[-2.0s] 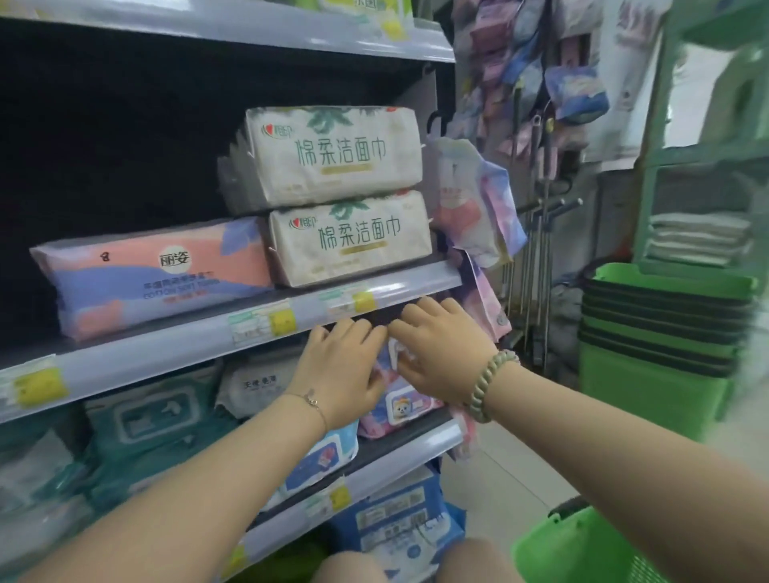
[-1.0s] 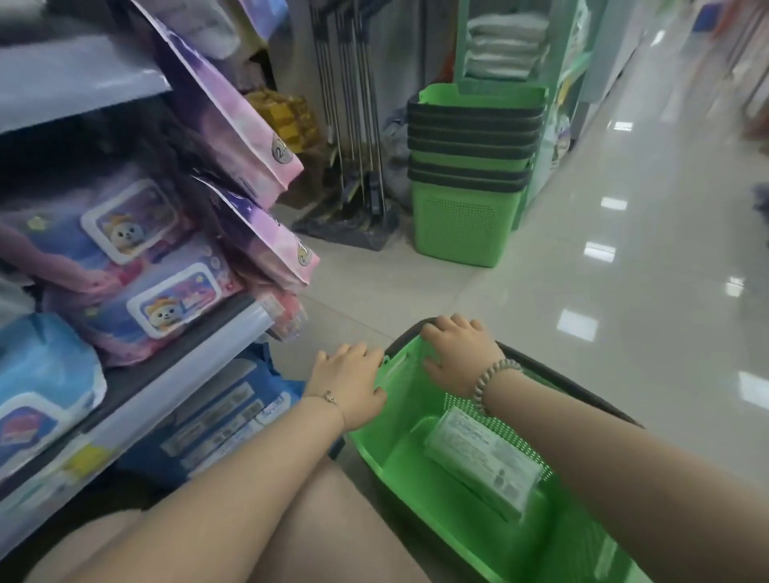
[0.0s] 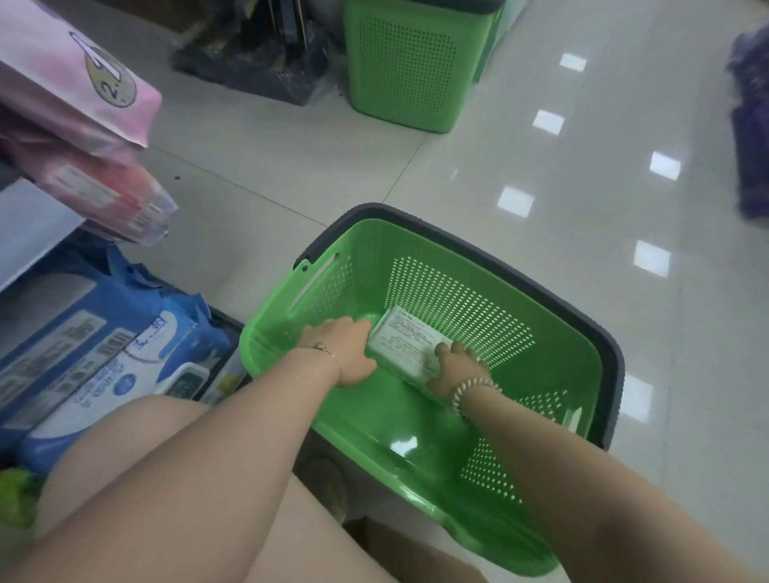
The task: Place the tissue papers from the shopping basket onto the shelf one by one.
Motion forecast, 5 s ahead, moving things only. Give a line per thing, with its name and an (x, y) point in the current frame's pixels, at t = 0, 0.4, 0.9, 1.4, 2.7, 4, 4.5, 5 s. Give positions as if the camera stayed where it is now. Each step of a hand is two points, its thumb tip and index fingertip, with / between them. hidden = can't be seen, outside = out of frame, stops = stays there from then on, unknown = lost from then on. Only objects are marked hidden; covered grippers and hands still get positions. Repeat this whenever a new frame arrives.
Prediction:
white facial towel pack with green lettering: (421, 353) (423, 350) (424, 358) (417, 370) (405, 361) hidden hidden hidden
left hand: (372, 356)/(369, 339) (384, 347)/(382, 341) (399, 355)/(395, 339) (407, 363)/(404, 342) (365, 362)/(373, 320) unknown
right hand: (429, 383)/(437, 351) (438, 396)/(438, 354) (435, 397)/(438, 364) (414, 424)/(435, 380) (402, 358)/(426, 314) unknown

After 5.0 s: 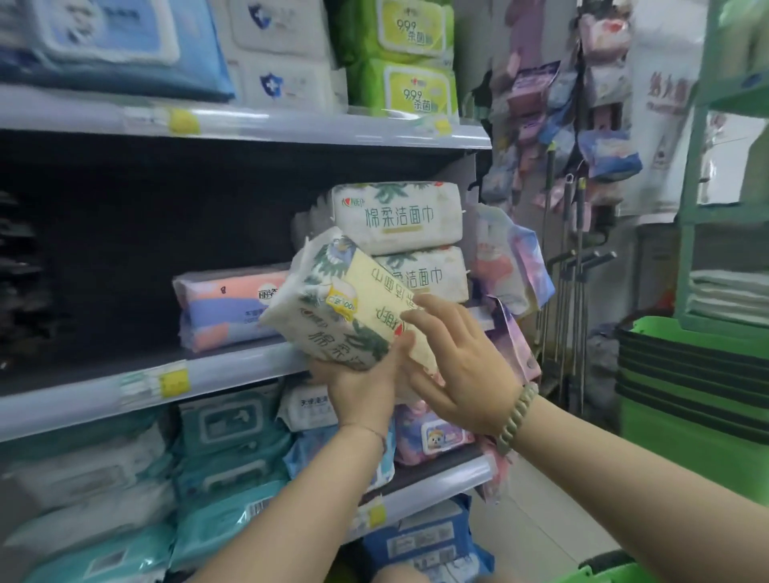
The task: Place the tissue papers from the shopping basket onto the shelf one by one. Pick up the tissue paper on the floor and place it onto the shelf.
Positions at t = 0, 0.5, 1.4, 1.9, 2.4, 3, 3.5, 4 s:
white facial towel pack with green lettering: (354, 307) (165, 310) (74, 326) (80, 325) stops
left hand: (411, 332)/(358, 335) (216, 272)/(203, 329) (81, 343)/(75, 390) (42, 463)/(23, 478) outside outside outside outside
right hand: (408, 354)/(405, 310) (286, 371)/(264, 296) (151, 367)/(117, 300) (54, 472)/(46, 428) outside outside outside outside

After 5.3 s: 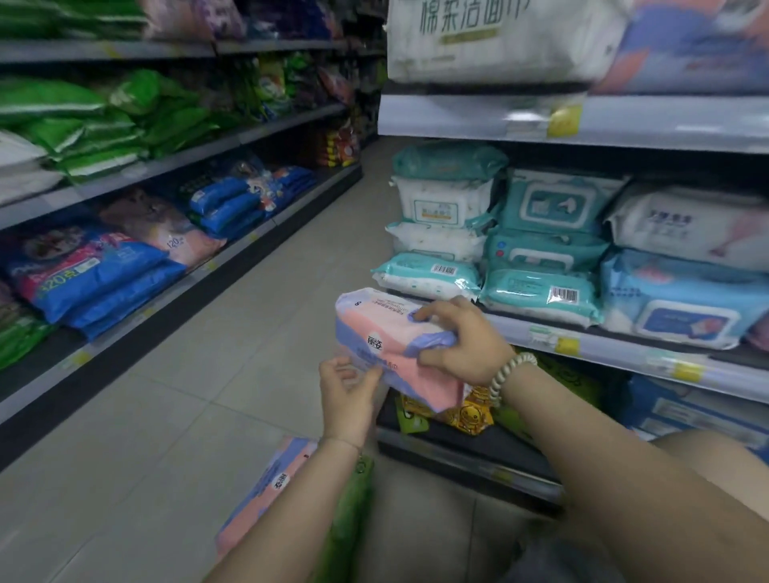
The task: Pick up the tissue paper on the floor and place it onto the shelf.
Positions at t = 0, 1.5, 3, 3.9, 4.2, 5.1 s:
pink and blue cotton towel pack: (399, 349) (721, 66) outside outside outside outside
left hand: (387, 363)/(354, 358) (576, 177)/(586, 82) outside outside outside (477, 319)/(468, 301)
right hand: (415, 356)/(412, 319) outside outside outside (741, 15)/outside (498, 311)/(507, 299)

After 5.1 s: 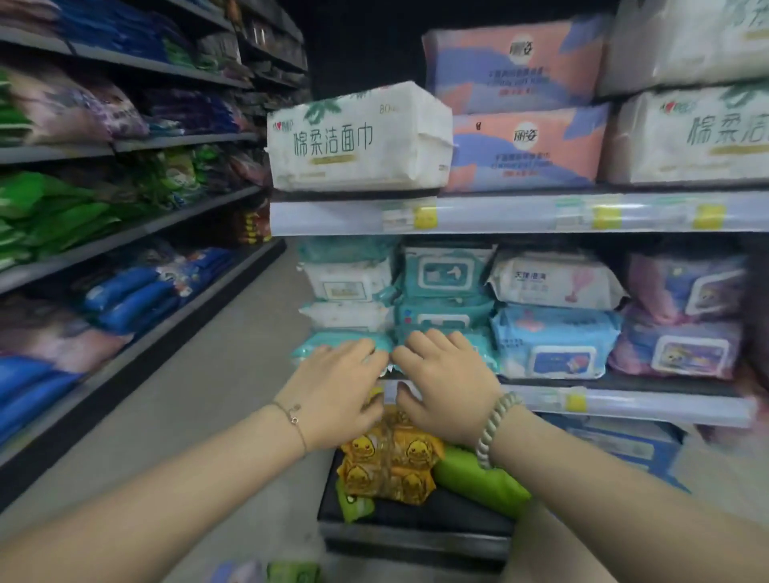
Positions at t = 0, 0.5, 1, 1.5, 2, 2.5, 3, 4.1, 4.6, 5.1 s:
pink and blue cotton towel pack: (238, 573) (238, 573) (238, 573) (238, 573) outside (224, 557) (248, 512) (363, 398) (433, 307) (516, 206)
left hand: (382, 398)/(373, 381) (334, 483)/(328, 451) outside/(286, 557) outside outside (289, 567)/outside (307, 468)/(324, 503) (354, 438)/(307, 379) (384, 352)/(358, 284) (436, 271)/(450, 167)
right hand: (400, 387)/(408, 373) (341, 478)/(342, 455) (312, 544)/(314, 516) outside/(309, 577) outside/(308, 582) outside/(290, 556) (330, 567)/(302, 480) (421, 420)/(394, 347) (497, 347)/(457, 274) (588, 261)/(574, 166)

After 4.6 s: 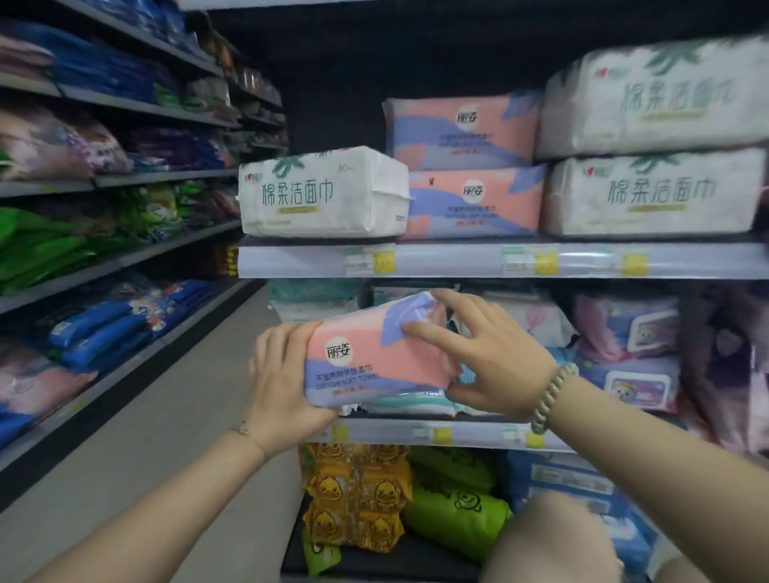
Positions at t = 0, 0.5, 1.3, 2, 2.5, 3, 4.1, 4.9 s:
pink and blue cotton towel pack: (379, 352) (454, 259) (506, 173) (500, 113) (484, 120) (470, 123) (467, 130) hidden
left hand: (344, 392)/(320, 325) (390, 314)/(398, 223) (441, 242)/(465, 146) (442, 172)/(435, 130) (456, 158)/(436, 120) (424, 160)/(444, 117) (404, 359)/(396, 317) (304, 521)/(300, 487)
right hand: (450, 386)/(410, 317) (525, 306)/(506, 224) (593, 216)/(586, 152) (572, 149)/(555, 126) (536, 169)/(539, 151) (503, 180)/(510, 155) (439, 333)/(439, 315) (324, 526)/(323, 492)

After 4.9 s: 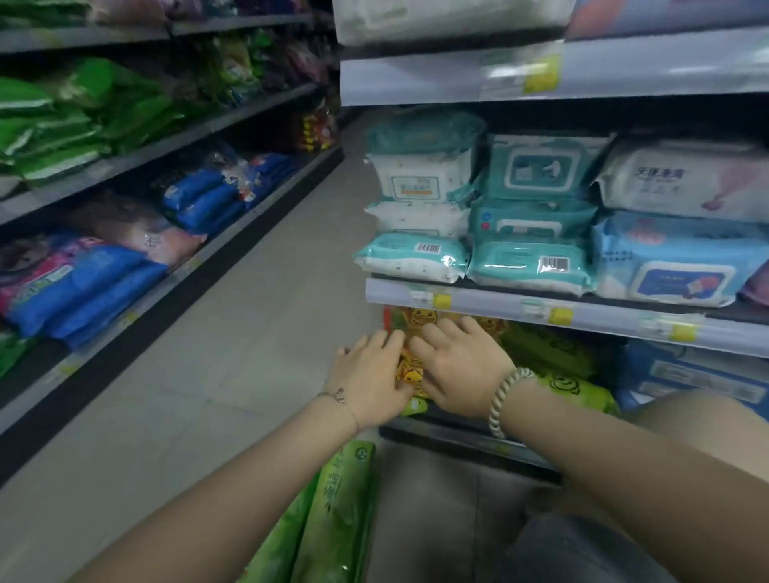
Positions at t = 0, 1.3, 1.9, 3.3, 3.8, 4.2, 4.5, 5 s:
green tissue pack: (336, 511) (338, 507) (340, 504) (353, 418) (397, 363) (452, 272) (529, 196) outside
left hand: (409, 375)/(403, 345) (364, 572)/(316, 541) (359, 572)/(309, 542) (310, 484)/(321, 395) (337, 419)/(358, 341) (371, 328)/(396, 255) (416, 276)/(447, 202) (498, 152)/(545, 41)
right hand: (428, 382)/(427, 352) (383, 492)/(377, 463) (379, 473)/(371, 449) (400, 436)/(378, 358) (444, 403)/(422, 326) (496, 322)/(470, 243) (576, 276)/(546, 182) (738, 133)/outside

